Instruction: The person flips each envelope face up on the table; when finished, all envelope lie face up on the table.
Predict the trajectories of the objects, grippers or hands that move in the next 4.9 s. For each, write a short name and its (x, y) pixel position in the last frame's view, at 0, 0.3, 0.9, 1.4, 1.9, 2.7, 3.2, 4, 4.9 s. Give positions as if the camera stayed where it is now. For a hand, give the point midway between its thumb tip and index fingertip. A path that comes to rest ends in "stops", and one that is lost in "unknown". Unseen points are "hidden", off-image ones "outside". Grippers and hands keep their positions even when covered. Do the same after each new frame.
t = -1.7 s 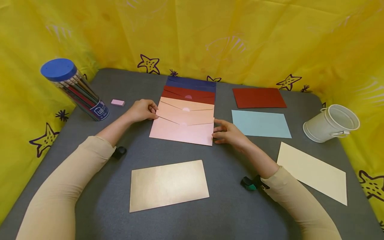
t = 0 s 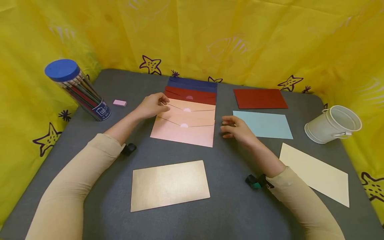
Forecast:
dark red envelope: (260, 99) (260, 99) (260, 99) (260, 99) (260, 98) (258, 94) (246, 98) (248, 92) (247, 99)
left hand: (166, 105) (183, 94) (222, 95) (229, 102) (228, 105) (228, 105) (223, 100) (219, 94) (215, 92)
right hand: (220, 123) (234, 111) (268, 96) (283, 101) (285, 102) (280, 98) (271, 100) (275, 98) unknown

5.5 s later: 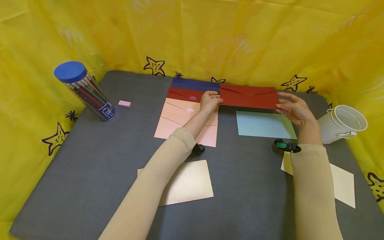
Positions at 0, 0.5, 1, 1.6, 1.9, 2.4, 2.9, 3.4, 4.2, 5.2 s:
light blue envelope: (265, 125) (265, 125) (265, 125) (265, 125) (265, 125) (265, 125) (265, 125) (265, 125) (265, 125) (257, 109)
left hand: (219, 96) (220, 97) (221, 96) (223, 98) (223, 98) (232, 104) (238, 114) (237, 120) (237, 119) (227, 107)
right hand: (277, 98) (277, 98) (277, 98) (273, 103) (274, 102) (280, 105) (287, 114) (292, 122) (293, 125) (286, 113)

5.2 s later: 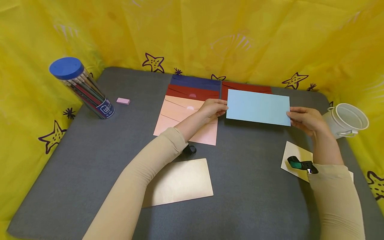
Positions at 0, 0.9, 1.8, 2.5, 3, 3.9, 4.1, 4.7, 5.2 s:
light blue envelope: (258, 107) (259, 100) (253, 107) (252, 110) (252, 106) stops
left hand: (227, 105) (224, 96) (220, 99) (220, 105) (221, 102) (224, 102) (224, 103) (224, 103) (239, 112)
right hand: (287, 111) (291, 108) (286, 108) (283, 114) (279, 110) (274, 110) (274, 109) (278, 108) (283, 124)

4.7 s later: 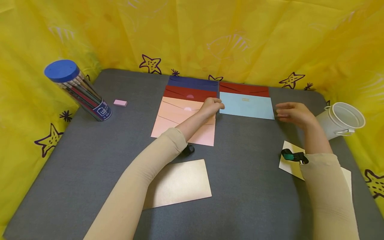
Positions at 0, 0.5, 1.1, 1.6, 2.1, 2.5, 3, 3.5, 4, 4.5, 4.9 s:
cream envelope: (295, 167) (295, 167) (295, 167) (314, 169) (308, 162) (291, 144) (277, 138) (265, 124) (257, 111) (257, 106) (255, 111)
left hand: (222, 103) (237, 112) (257, 136) (257, 140) (257, 140) (260, 135) (253, 131) (238, 118) (227, 107) (222, 102) (221, 104)
right hand: (275, 108) (280, 124) (292, 143) (292, 151) (287, 141) (271, 124) (259, 117) (278, 110) (286, 117) (289, 110) (288, 110)

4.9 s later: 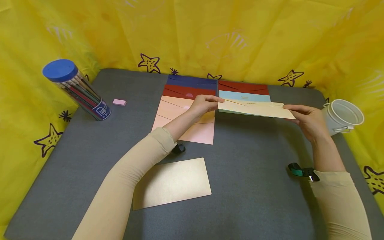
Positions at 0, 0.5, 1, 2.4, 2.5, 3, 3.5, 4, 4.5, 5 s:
cream envelope: (253, 109) (250, 115) (249, 118) (246, 115) stops
gold envelope: (171, 183) (171, 183) (171, 183) (171, 183) (171, 183) (171, 183) (171, 183) (171, 183) (172, 181) (191, 168)
left hand: (220, 102) (219, 110) (217, 112) (217, 111) (217, 109) (216, 114) (208, 126) (205, 137) stops
right hand: (286, 108) (280, 115) (276, 118) (273, 113) (270, 112) (237, 121) (209, 146) (198, 164) (201, 166) (217, 148)

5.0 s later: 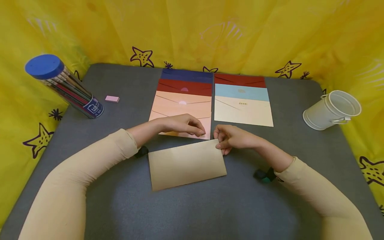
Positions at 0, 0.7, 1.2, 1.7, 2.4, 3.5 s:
gold envelope: (187, 165) (215, 133) (230, 120) (238, 102) (243, 106) hidden
left hand: (200, 134) (194, 117) (197, 113) (203, 98) (208, 101) unknown
right hand: (214, 144) (249, 125) (264, 116) (271, 112) (281, 108) unknown

